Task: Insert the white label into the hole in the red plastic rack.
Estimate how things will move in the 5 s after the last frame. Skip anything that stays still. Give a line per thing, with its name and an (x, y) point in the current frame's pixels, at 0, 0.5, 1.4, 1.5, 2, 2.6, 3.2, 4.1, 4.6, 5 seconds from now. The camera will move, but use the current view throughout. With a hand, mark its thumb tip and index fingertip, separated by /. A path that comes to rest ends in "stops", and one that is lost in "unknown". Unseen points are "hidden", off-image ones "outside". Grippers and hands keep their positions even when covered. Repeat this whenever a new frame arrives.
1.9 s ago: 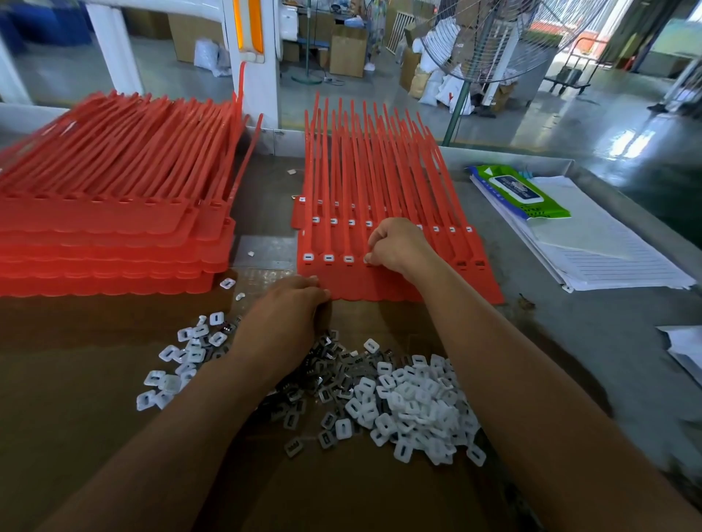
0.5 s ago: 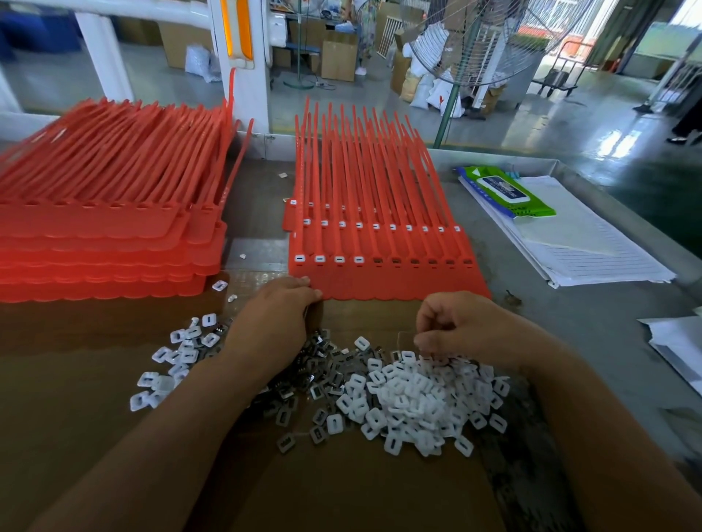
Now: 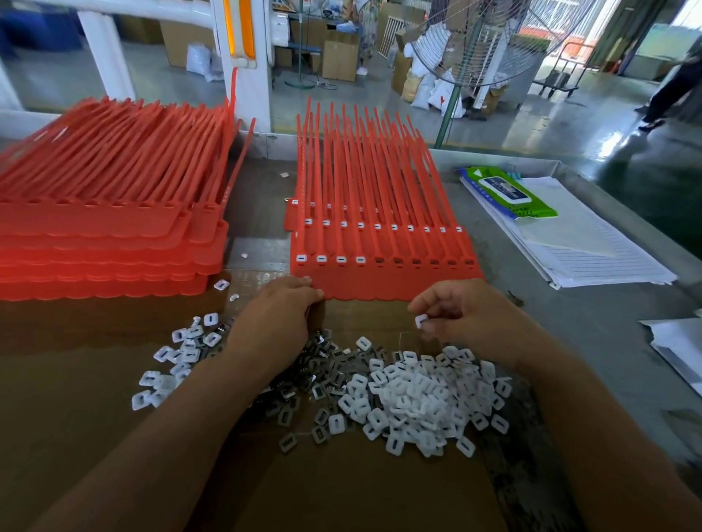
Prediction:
small white label: (421, 320) (402, 277) (380, 259) stops
small white label: hidden hidden hidden hidden hidden hidden (429, 359) (415, 266) (399, 259) (398, 259)
right hand: (415, 326)/(406, 313) (397, 277)/(395, 272) (377, 256)/(374, 257) (376, 259)/(376, 253) (374, 258)/(379, 252) (407, 298)/(404, 296) (416, 367)/(419, 353) (410, 265)/(408, 259) (396, 253)/(390, 253) (394, 258)/(393, 253)

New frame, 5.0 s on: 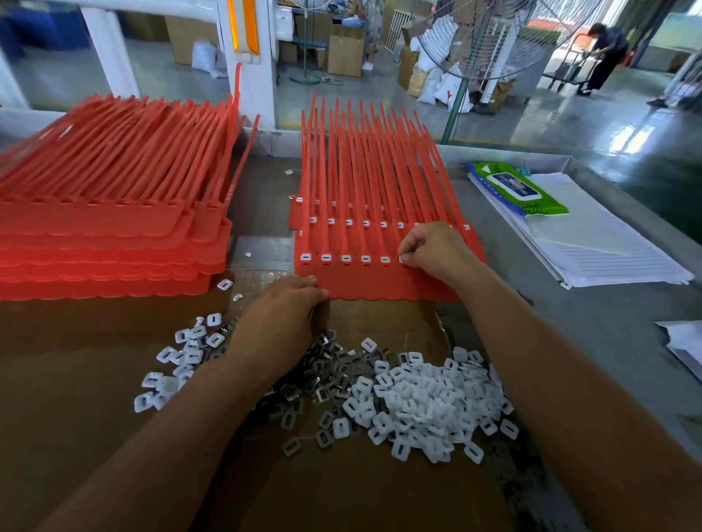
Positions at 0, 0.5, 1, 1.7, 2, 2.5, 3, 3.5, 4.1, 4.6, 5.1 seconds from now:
small white label: hidden hidden hidden (410, 360) (411, 348) (426, 307) (425, 254) (422, 260) stops
right hand: (398, 258)/(397, 253) (398, 259)/(408, 252) (406, 255)/(407, 255) (401, 361)/(401, 350) (401, 340)/(400, 345) (420, 303)/(415, 305) (425, 248)/(421, 249) (422, 252)/(417, 255) (419, 259)/(418, 245) (423, 251)/(417, 243) (448, 328)/(446, 319)

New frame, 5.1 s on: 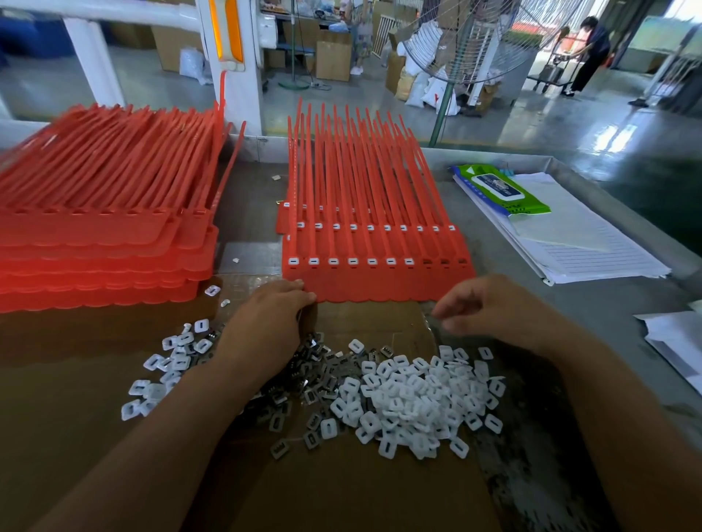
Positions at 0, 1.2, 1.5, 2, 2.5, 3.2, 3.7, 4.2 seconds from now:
small white label: hidden (448, 328) (452, 284) (431, 255) (427, 261) stops
right hand: (433, 328)/(431, 319) (442, 324)/(438, 328) (450, 280)/(438, 275) (429, 251)/(421, 247) (423, 257)/(418, 254) (420, 262)/(417, 250) (422, 256)/(422, 248) (438, 314)/(436, 309)

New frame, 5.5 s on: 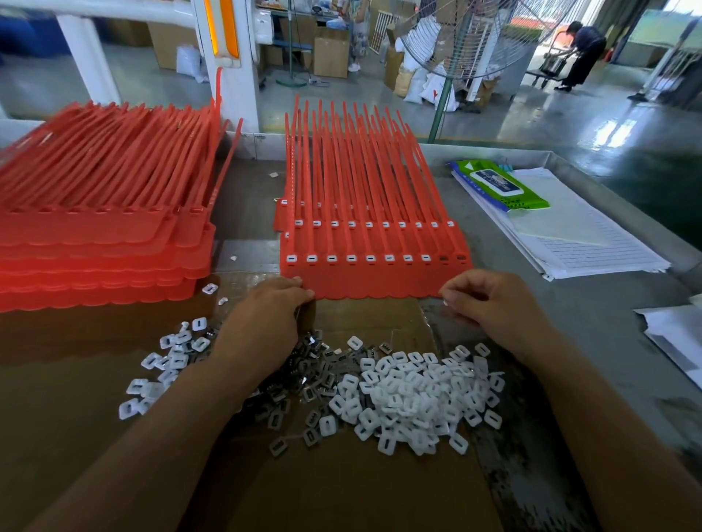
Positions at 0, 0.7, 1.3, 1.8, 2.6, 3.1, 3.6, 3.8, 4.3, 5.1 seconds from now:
small white label: (445, 301) (455, 252) (443, 256) stops
small white label: hidden hidden hidden hidden hidden hidden (457, 356) (454, 352) (473, 276) (463, 257)
right hand: (437, 295)/(437, 294) (454, 247)/(449, 244) (439, 251)/(436, 252) (438, 256)/(438, 252) (439, 254)/(444, 245) (452, 307)/(448, 297) (455, 366)/(452, 353) (452, 353)/(448, 349) (468, 272)/(465, 265) (461, 250)/(457, 249)

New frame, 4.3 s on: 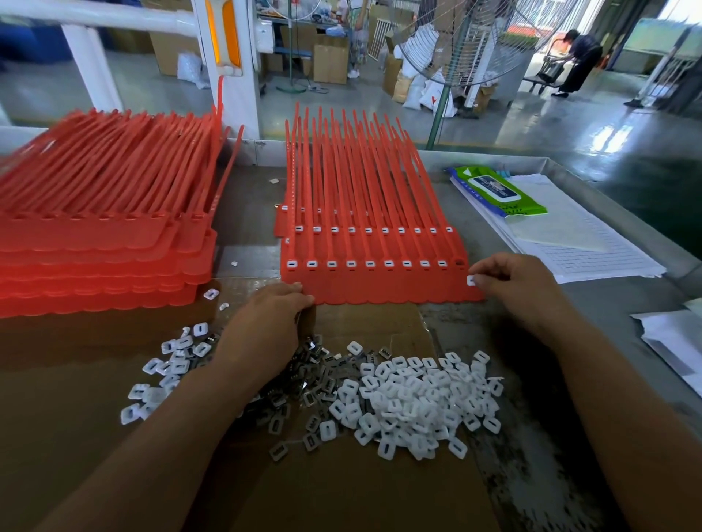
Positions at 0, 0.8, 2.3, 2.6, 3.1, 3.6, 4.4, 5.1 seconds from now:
red plastic rack with white labels: (367, 230) (367, 230) (367, 230) (367, 230) (369, 229) (367, 222) (363, 215) (361, 210)
small white label: (351, 264) (351, 264) (351, 264) (351, 264) (351, 264) (349, 256) (346, 248) (346, 243)
small white label: (370, 264) (370, 264) (370, 264) (370, 264) (370, 264) (367, 256) (364, 248) (364, 244)
small white label: (388, 263) (388, 263) (388, 263) (388, 263) (388, 263) (386, 255) (382, 249) (381, 244)
small white label: (407, 263) (407, 263) (407, 263) (407, 263) (407, 263) (404, 254) (400, 249) (399, 245)
small white label: (424, 263) (424, 263) (424, 263) (424, 263) (424, 263) (422, 253) (417, 249) (415, 245)
small white label: (442, 263) (442, 263) (442, 263) (442, 263) (442, 263) (441, 249) (434, 249) (432, 244)
small white label: (472, 281) (462, 262) (459, 262) (460, 262) (462, 261) (460, 245) (450, 249) (448, 245)
left hand: (287, 305)/(313, 281) (290, 303)/(314, 282) (289, 304)/(313, 282) (290, 303)/(315, 282) (300, 297)/(315, 281) (304, 296)/(312, 283) (313, 299)/(302, 268) (315, 302)/(302, 271)
right hand: (467, 277)/(464, 270) (460, 255)/(456, 254) (454, 263)/(462, 253) (457, 257)/(465, 255) (455, 285)/(472, 280) (459, 269)/(465, 268) (371, 291)/(367, 287) (430, 271)/(460, 254)

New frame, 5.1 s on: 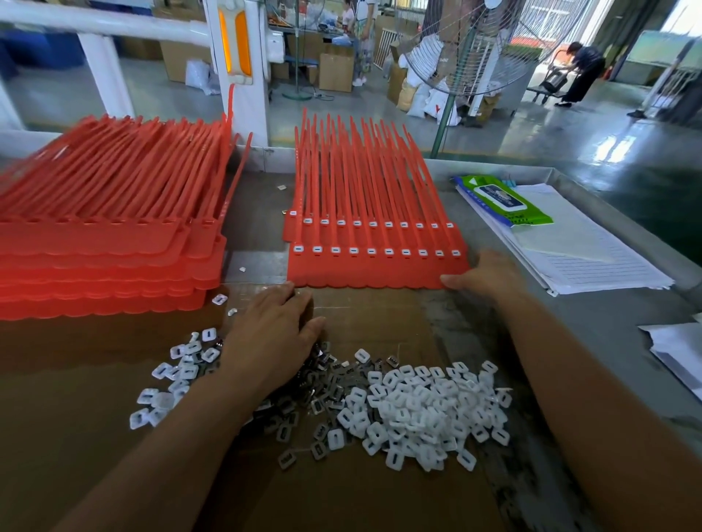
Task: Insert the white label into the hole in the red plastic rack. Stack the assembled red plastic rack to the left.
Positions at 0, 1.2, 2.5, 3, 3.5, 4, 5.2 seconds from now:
red plastic rack with white labels: (369, 217) (367, 206) stops
empty red plastic rack: (98, 204) (98, 204) (98, 204) (98, 204) (90, 177) (145, 230) (369, 219)
small white label: (353, 250) (350, 236) stops
small white label: (371, 251) (366, 236) stops
small white label: (388, 251) (385, 237) stops
small white label: (406, 252) (401, 237) stops
small white label: (422, 252) (418, 238) stops
small white label: (439, 252) (434, 238) stops
small white label: (455, 253) (450, 238) stops
left hand: (323, 309)/(310, 277) (325, 307)/(313, 278) (240, 249)/(254, 259) unknown
right hand: (438, 279)/(467, 263) (441, 259)/(465, 246) (264, 262)/(285, 279) (320, 291)/(334, 302) (343, 303)/(348, 315) (283, 226)/(289, 227) (461, 270)/(464, 251)

